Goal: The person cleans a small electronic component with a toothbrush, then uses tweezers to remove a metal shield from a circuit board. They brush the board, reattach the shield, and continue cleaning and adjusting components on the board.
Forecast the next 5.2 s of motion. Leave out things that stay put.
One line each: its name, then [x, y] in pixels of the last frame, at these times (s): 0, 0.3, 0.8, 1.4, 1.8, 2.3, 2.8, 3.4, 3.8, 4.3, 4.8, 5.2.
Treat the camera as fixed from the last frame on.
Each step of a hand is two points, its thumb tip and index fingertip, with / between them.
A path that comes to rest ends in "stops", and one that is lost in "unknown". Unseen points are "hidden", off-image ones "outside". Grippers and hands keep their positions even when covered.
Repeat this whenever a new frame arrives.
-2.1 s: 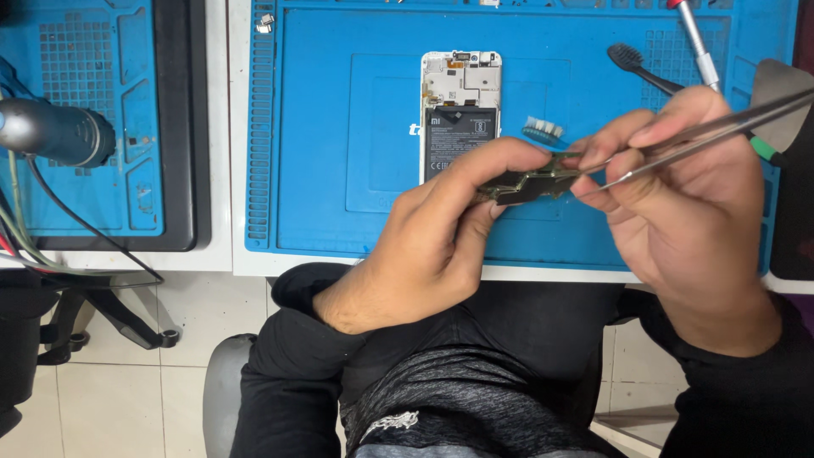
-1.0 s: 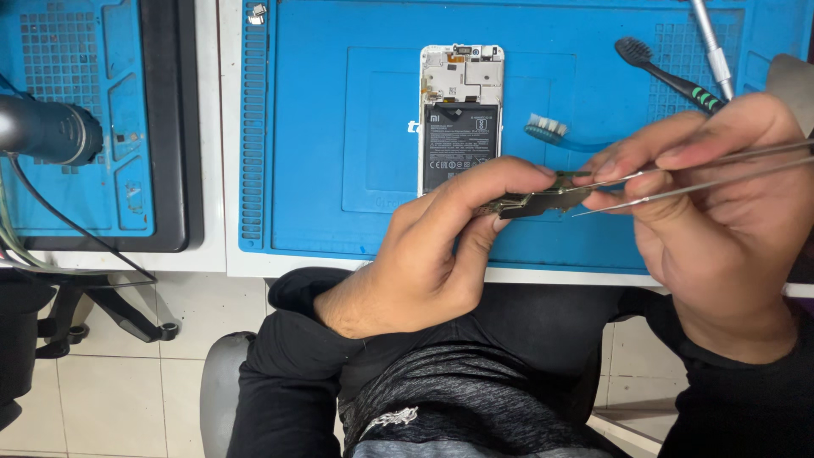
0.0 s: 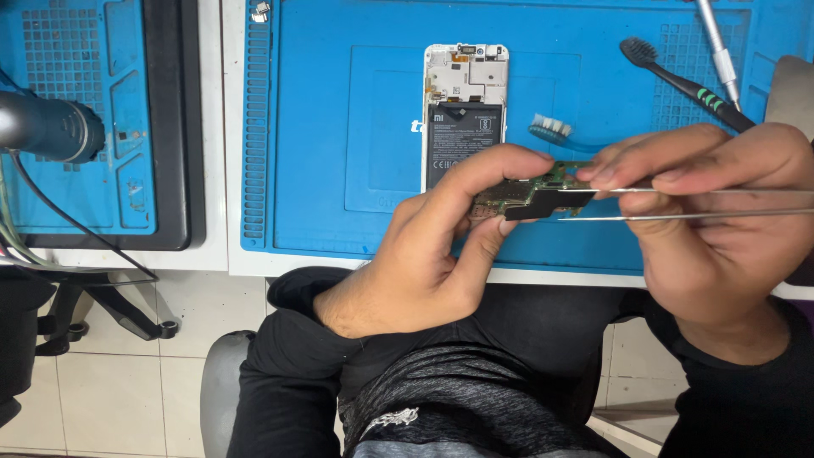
green circuit board: [534, 193] [533, 193] [549, 202] [545, 201] [543, 177] [537, 182] [536, 182] [522, 159] [510, 160] [518, 168] [494, 149] [497, 150]
metal tweezers: [702, 204] [699, 207] [703, 174] [710, 150] [720, 159] [715, 192] [718, 158] [637, 230] [620, 220] [602, 222] [593, 226] [592, 199]
stepped metal shield plate: [549, 204] [548, 202] [556, 207] [556, 210] [555, 196] [561, 203] [562, 206] [538, 179] [529, 173] [533, 183] [514, 156] [516, 158]
left hand: [507, 219]/[523, 166] [502, 218]/[526, 171] [501, 217]/[542, 190] [503, 218]/[540, 177] [507, 210]/[536, 191] [506, 215]/[536, 198] [503, 211]/[531, 199] [505, 198]/[525, 164] [498, 194]/[504, 113] [497, 212]/[514, 125] [488, 186]/[476, 105] [490, 191]/[476, 107]
right hand: [632, 187]/[673, 158] [631, 185]/[670, 156] [632, 176]/[663, 155] [626, 177]/[650, 161] [651, 167]/[675, 137] [656, 182]/[675, 148] [643, 176]/[665, 151] [572, 191]/[594, 155] [553, 185]/[575, 158] [532, 207]/[553, 164] [584, 244]/[570, 207] [585, 220]/[583, 175]

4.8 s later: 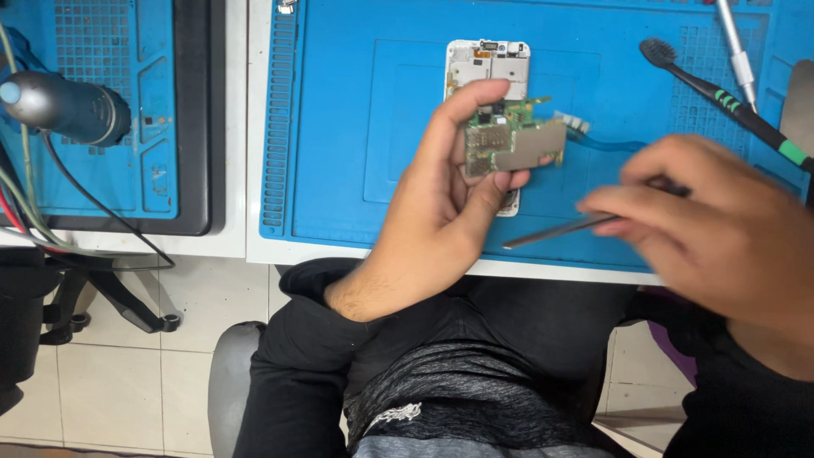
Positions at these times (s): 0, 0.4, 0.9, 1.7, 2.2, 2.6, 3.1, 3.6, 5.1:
green circuit board: [513, 137] [516, 139] [544, 164] [541, 163] [518, 149] [527, 120] [523, 43] [522, 52] [509, 56]
metal tweezers: [607, 218] [606, 192] stops
stepped metal shield plate: [532, 145] [535, 146] [561, 178] [586, 152] [608, 140] [644, 128] [654, 39] [645, 40] [635, 47]
left hand: [505, 175]/[496, 94] [507, 180]/[497, 94] [525, 207]/[550, 116] [522, 209]/[534, 118] [507, 191]/[509, 110] [503, 165]/[532, 74] [514, 93]/[517, 12] [512, 98]/[513, 17] [500, 110]/[508, 18]
right hand: [596, 237]/[584, 199] [597, 214]/[596, 169] [557, 203]/[579, 164] [592, 169]/[611, 156] [639, 136]/[633, 127] [683, 124]/[678, 126] [674, 40]/[682, 37] [669, 47]/[672, 4] [632, 69]/[641, 30]

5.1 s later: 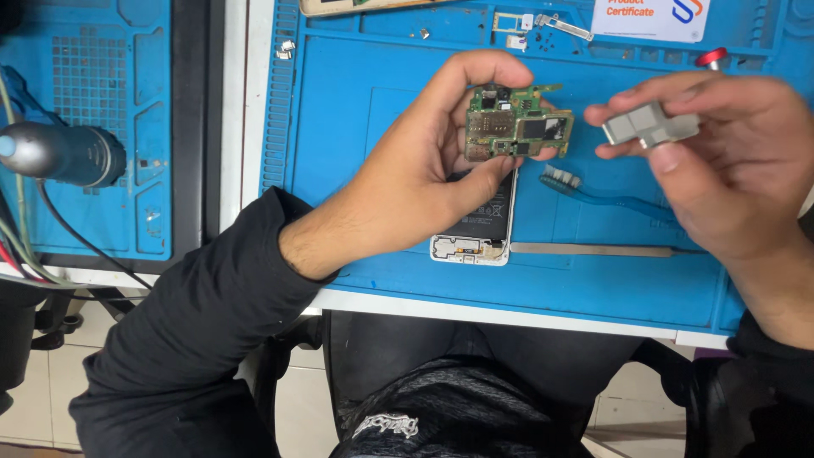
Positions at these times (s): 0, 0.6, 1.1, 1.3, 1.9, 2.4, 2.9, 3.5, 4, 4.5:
green circuit board: [516, 125] [504, 108] [536, 124] [520, 124] [523, 115] [490, 102] [494, 106] [489, 127] stops
stepped metal shield plate: [649, 126] [573, 125] stops
black and green toothbrush: [754, 219] [754, 219] [754, 219] [754, 219] [754, 219] [715, 167] [751, 59] hidden hidden hidden
left hand: [505, 173]/[517, 91] [484, 149]/[508, 73] [486, 132]/[542, 67] [497, 151]/[533, 71] [463, 78]/[511, 74] [431, 72]/[511, 14] [448, 77]/[518, 27] [440, 70]/[512, 79] [442, 74]/[510, 85] [446, 79]/[516, 85]
right hand: [644, 144]/[655, 108] [576, 155]/[589, 89] [587, 183]/[623, 119] [586, 179]/[614, 117] [664, 197]/[678, 154] [694, 185]/[711, 144] [705, 142]/[705, 127] [620, 164]/[614, 154] [621, 163]/[609, 141] [632, 169]/[611, 134]

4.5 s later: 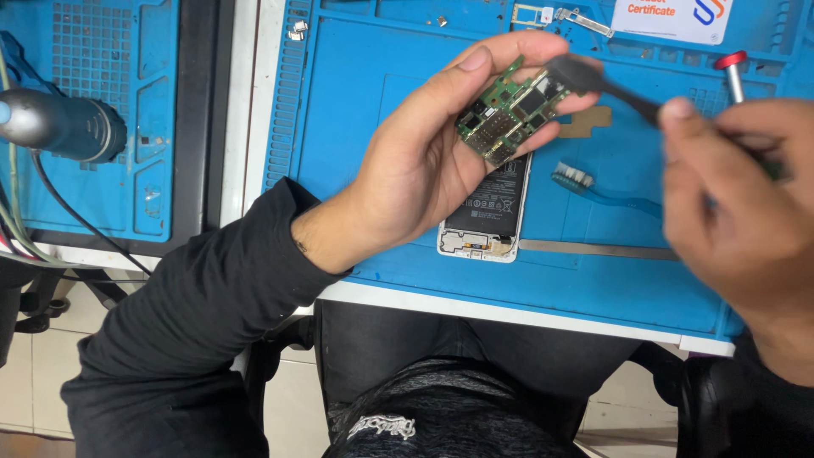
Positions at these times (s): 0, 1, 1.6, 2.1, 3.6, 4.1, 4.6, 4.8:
green circuit board: [513, 112] [506, 109] [513, 104] [511, 106] [514, 105] [608, 142] [628, 119] [626, 118]
black and green toothbrush: [668, 118] [658, 131] [648, 153] [650, 149] [690, 108] [639, 214] [737, 144] [736, 149]
left hand: [474, 57]/[543, 68] [468, 62]/[527, 67] [463, 50]/[523, 65] [464, 49]/[527, 66] [469, 50]/[533, 67] [540, 118]/[595, 99] [549, 165]/[574, 83] [549, 174]/[578, 81]
right hand: [650, 162]/[635, 124] [632, 170]/[624, 141] [646, 170]/[631, 145] [654, 174]/[638, 148] [662, 167]/[652, 124] [608, 177]/[632, 146] [664, 153]/[654, 136] [656, 152]/[654, 132]

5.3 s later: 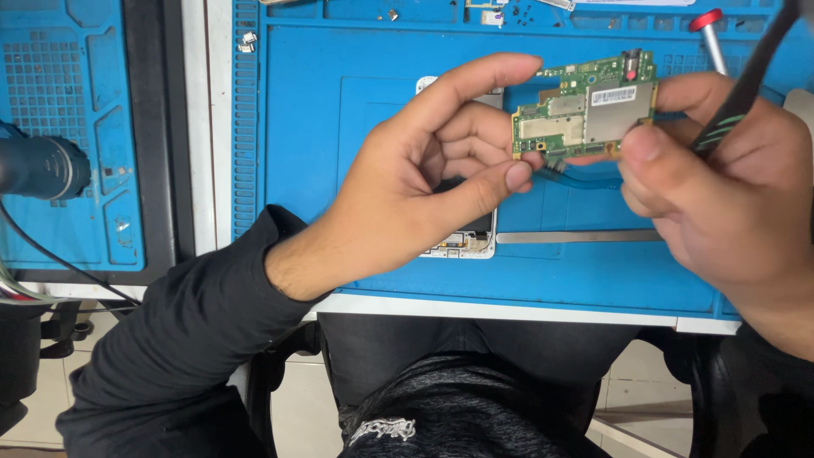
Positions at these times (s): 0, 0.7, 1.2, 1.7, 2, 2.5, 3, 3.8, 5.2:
green circuit board: [584, 111] [591, 134] [587, 132] [579, 166] [576, 169] [568, 148] [524, 107] [506, 94] [521, 175]
metal tweezers: [593, 237] [593, 237] [593, 237] [593, 237] [593, 237] [593, 237] [593, 237] [613, 259] [697, 161]
black and green toothbrush: [722, 127] [742, 116] [742, 113] [717, 137] [715, 141] [719, 133] [751, 50] [667, 89] [667, 89]
left hand: [513, 183]/[524, 64] [512, 196]/[529, 92] [513, 187]/[529, 88] [517, 191]/[535, 112] [516, 191]/[533, 116] [510, 183]/[524, 95] [490, 155]/[493, 52] [483, 147]/[476, 46] [522, 208]/[525, 140]
right hand: [646, 139]/[619, 120] [692, 141]/[649, 156] [683, 145]/[645, 163] [641, 198]/[618, 189] [635, 205]/[617, 194] [623, 189]/[624, 168] [701, 99]/[682, 97] [623, 275]/[592, 251] [665, 171]/[668, 151]

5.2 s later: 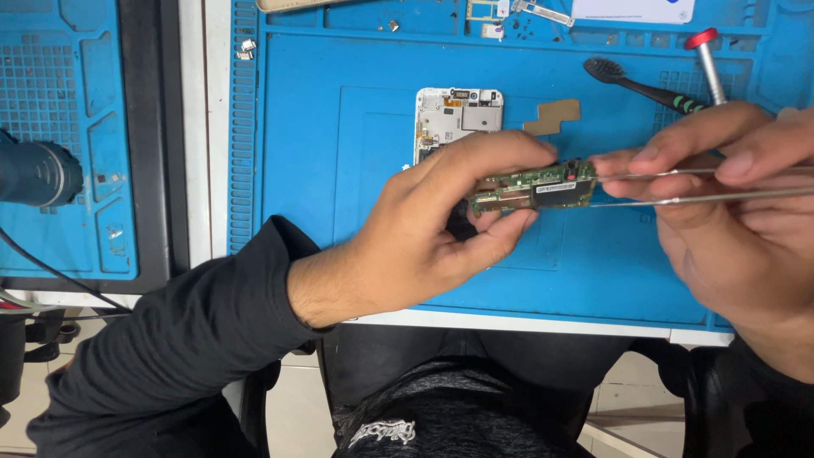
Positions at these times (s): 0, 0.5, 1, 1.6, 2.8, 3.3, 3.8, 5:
metal tweezers: [719, 184] [688, 200] [703, 167] [704, 157] [713, 157] [710, 183] [701, 155] [726, 156]
left hand: [531, 220]/[537, 153] [524, 228]/[547, 162] [535, 237]/[551, 159] [534, 234]/[555, 160] [534, 230]/[555, 167] [538, 231]/[554, 164] [535, 233]/[553, 168] [536, 238]/[542, 161]
right hand: [674, 185]/[678, 166] [651, 196]/[664, 172] [658, 182]/[671, 150] [659, 179]/[681, 142] [660, 177]/[684, 147] [659, 189]/[650, 182] [653, 177]/[677, 146] [709, 161]/[709, 143]

